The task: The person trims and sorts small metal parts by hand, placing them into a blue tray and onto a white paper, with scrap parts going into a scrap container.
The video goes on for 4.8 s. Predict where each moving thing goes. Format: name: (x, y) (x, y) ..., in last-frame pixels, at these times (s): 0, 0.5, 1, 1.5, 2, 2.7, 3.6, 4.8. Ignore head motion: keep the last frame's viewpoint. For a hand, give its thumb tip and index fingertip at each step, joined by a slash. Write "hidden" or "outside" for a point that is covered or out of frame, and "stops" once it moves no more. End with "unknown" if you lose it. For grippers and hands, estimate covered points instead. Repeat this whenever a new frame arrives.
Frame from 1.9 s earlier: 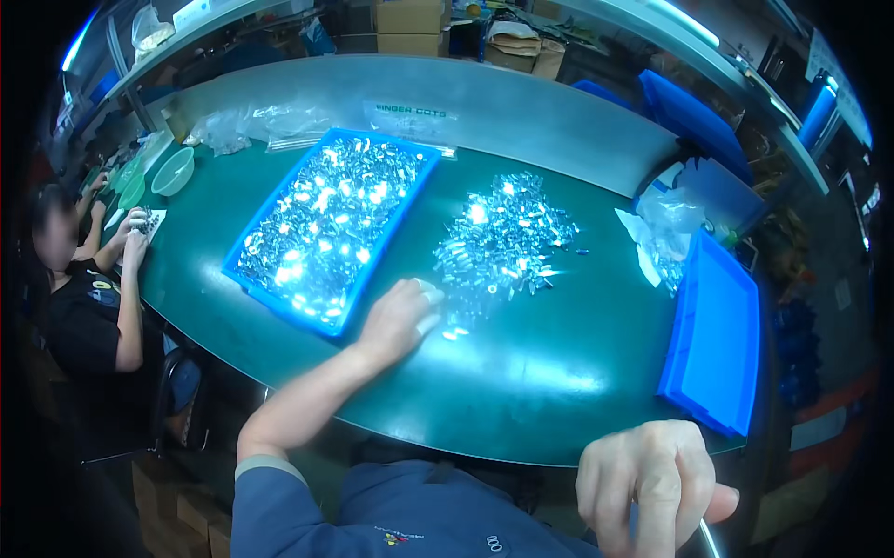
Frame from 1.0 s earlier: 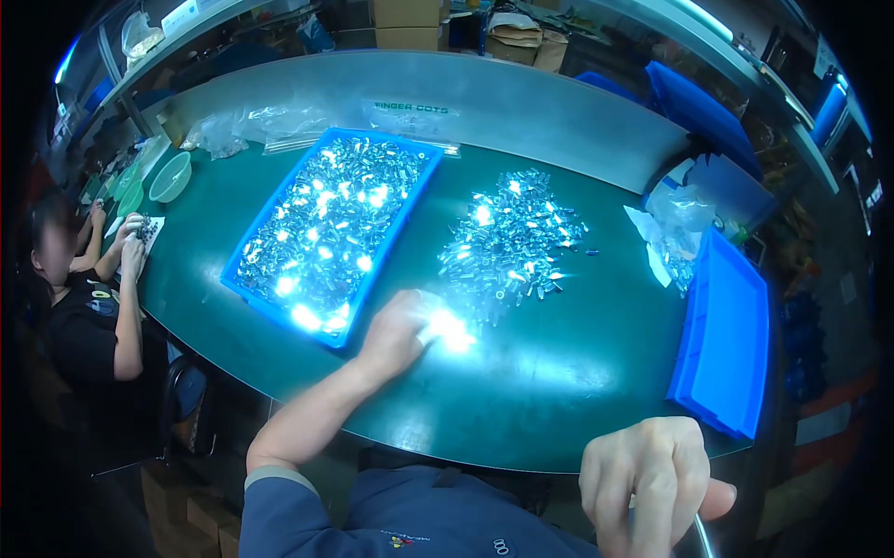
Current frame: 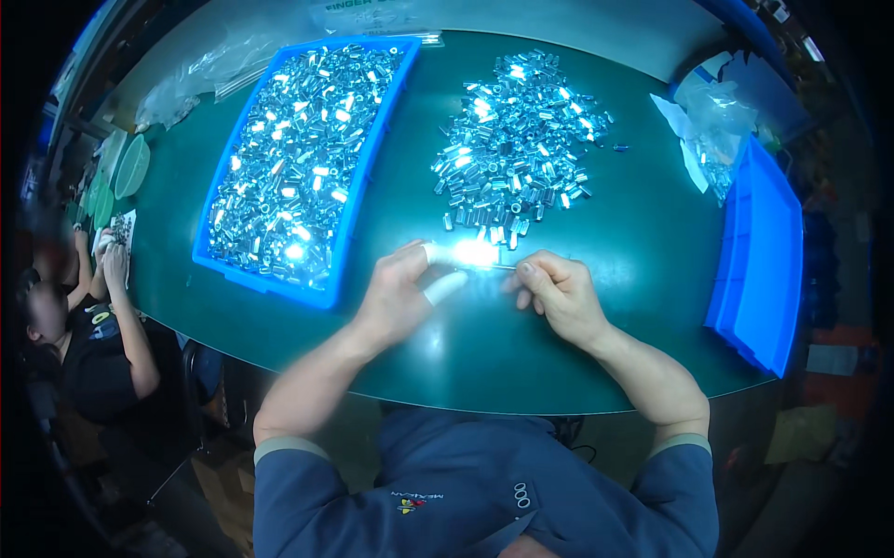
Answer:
thin metal rod: (499, 266) (488, 288) (482, 304) (487, 299) (488, 291) (503, 256) (490, 272) (483, 266)
left hand: (464, 282)/(459, 264) (464, 296)/(465, 283) (475, 313)/(474, 295) (475, 313)/(477, 291) (476, 299)/(477, 283) (302, 151)/(295, 132) (453, 273)/(447, 261) (442, 263)/(439, 254)
right hand: (522, 267)/(511, 287) (510, 285)/(507, 304) (494, 306)/(502, 310) (506, 295)/(505, 295) (501, 292)/(503, 298) (525, 258)/(518, 269) (506, 277)/(508, 283) (505, 274)/(506, 280)

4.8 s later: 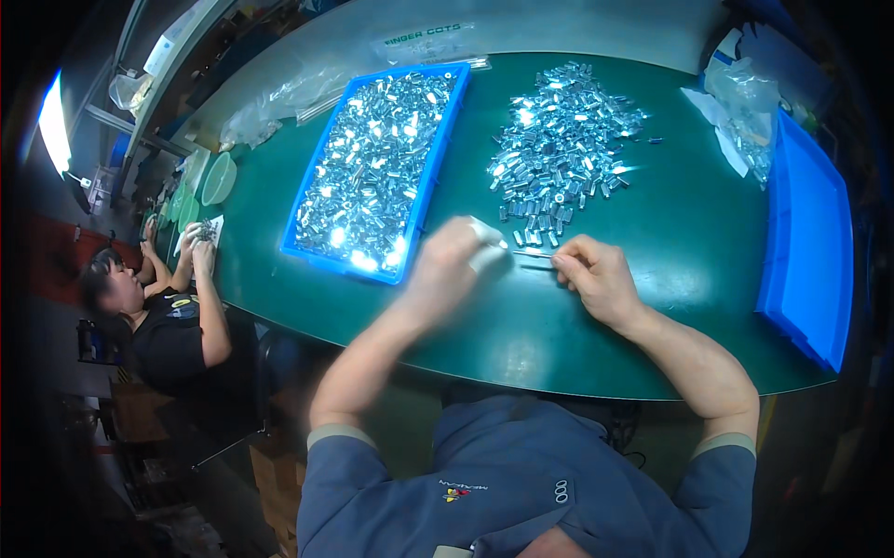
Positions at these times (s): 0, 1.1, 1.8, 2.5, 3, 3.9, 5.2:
thin metal rod: (534, 254) (532, 240) (538, 255) (534, 241) (540, 251) (552, 247) (514, 237)
left hand: (495, 249)/(491, 241) (493, 241)/(489, 223) (526, 270)/(525, 256) (435, 161)/(427, 142) (538, 264)/(542, 252) (541, 258)/(547, 247) (511, 247)/(516, 247)
right hand: (553, 260)/(555, 267) (553, 248)/(554, 252) (545, 259)/(554, 274) (554, 242)/(555, 264) (584, 292)/(556, 235) (305, 491)/(198, 328) (598, 376)/(577, 241)

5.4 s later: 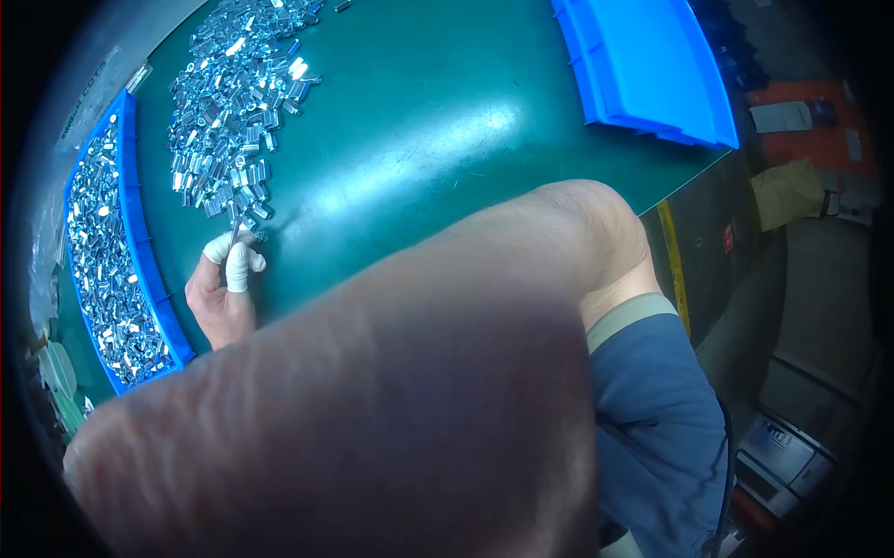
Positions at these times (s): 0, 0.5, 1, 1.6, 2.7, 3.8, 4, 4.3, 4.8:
thin metal rod: (235, 225) (262, 228) (293, 233) (288, 203) (271, 220) (284, 210) (282, 216) (278, 219) (266, 219)
left hand: (241, 244)/(247, 236) (247, 254)/(245, 238) (294, 250)/(290, 242) (249, 251)/(231, 233) (250, 245)/(244, 227) (199, 235)/(189, 229) (117, 223)/(108, 221) (148, 215)/(137, 207) (269, 252)/(252, 231)

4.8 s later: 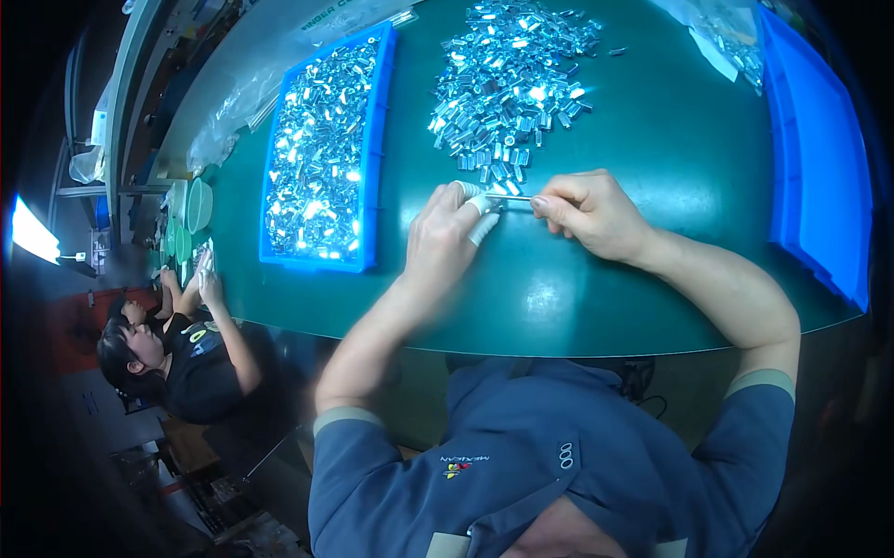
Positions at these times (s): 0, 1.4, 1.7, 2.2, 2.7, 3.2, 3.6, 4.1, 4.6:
thin metal rod: (510, 197) (520, 215) (522, 214) (523, 220) (512, 216) (515, 191) (512, 192) (508, 211) (516, 200)
left hand: (492, 222)/(488, 199) (496, 218)/(501, 207) (505, 223)/(506, 213) (517, 233)/(515, 216) (323, 144)/(317, 138) (465, 203)/(463, 181) (485, 223)/(481, 202) (487, 222)/(481, 210) (463, 196)/(457, 184)
right hand: (535, 202)/(541, 220) (535, 213)/(554, 234) (540, 209)/(551, 224) (535, 213)/(547, 235) (539, 212)/(547, 222) (539, 191)/(545, 204) (535, 194)/(542, 207) (532, 213)/(542, 216) (541, 199)/(550, 214)

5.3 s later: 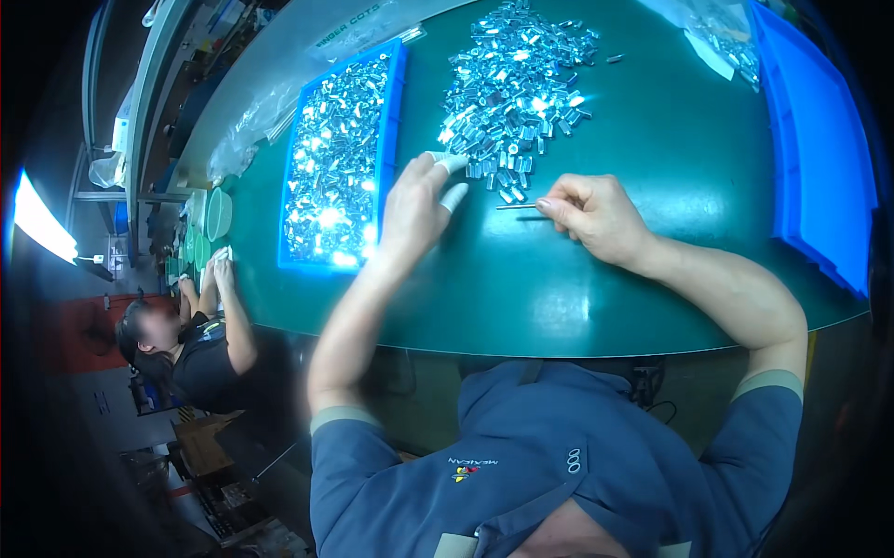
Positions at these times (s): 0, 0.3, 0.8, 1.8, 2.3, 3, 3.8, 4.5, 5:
thin metal rod: (518, 206) (516, 208) (514, 214) (516, 213) (518, 213) (517, 205) (538, 214) (520, 206) (518, 206)
small shiny metal sleeve: hidden hidden hidden hidden hidden (492, 210) (529, 216) hidden hidden
left hand: (460, 188)/(459, 164) (467, 206)/(460, 187) (460, 227)/(453, 209) (402, 163)/(394, 157) (437, 176)/(429, 161) (486, 218)/(483, 206) (520, 228)/(518, 216) (423, 148)/(415, 133) (440, 178)/(443, 160)

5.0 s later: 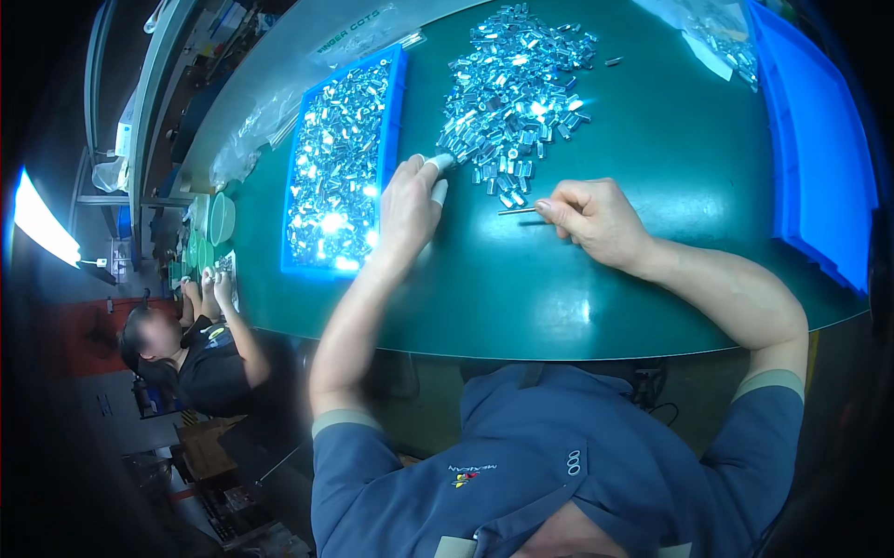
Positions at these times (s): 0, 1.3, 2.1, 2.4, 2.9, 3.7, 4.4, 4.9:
left hand: (441, 183)/(444, 165) (504, 225)/(500, 214) (518, 227)/(517, 214) (385, 145)/(379, 137) (437, 174)/(437, 153) (499, 221)/(494, 210) (419, 204)/(415, 195) (373, 172)/(366, 160)
right hand: (539, 205)/(557, 227) (545, 196)/(552, 208) (539, 213)/(561, 237) (543, 196)/(559, 225) (542, 199)/(559, 227) (540, 200)/(547, 213) (544, 200)/(557, 227) (541, 203)/(557, 230)

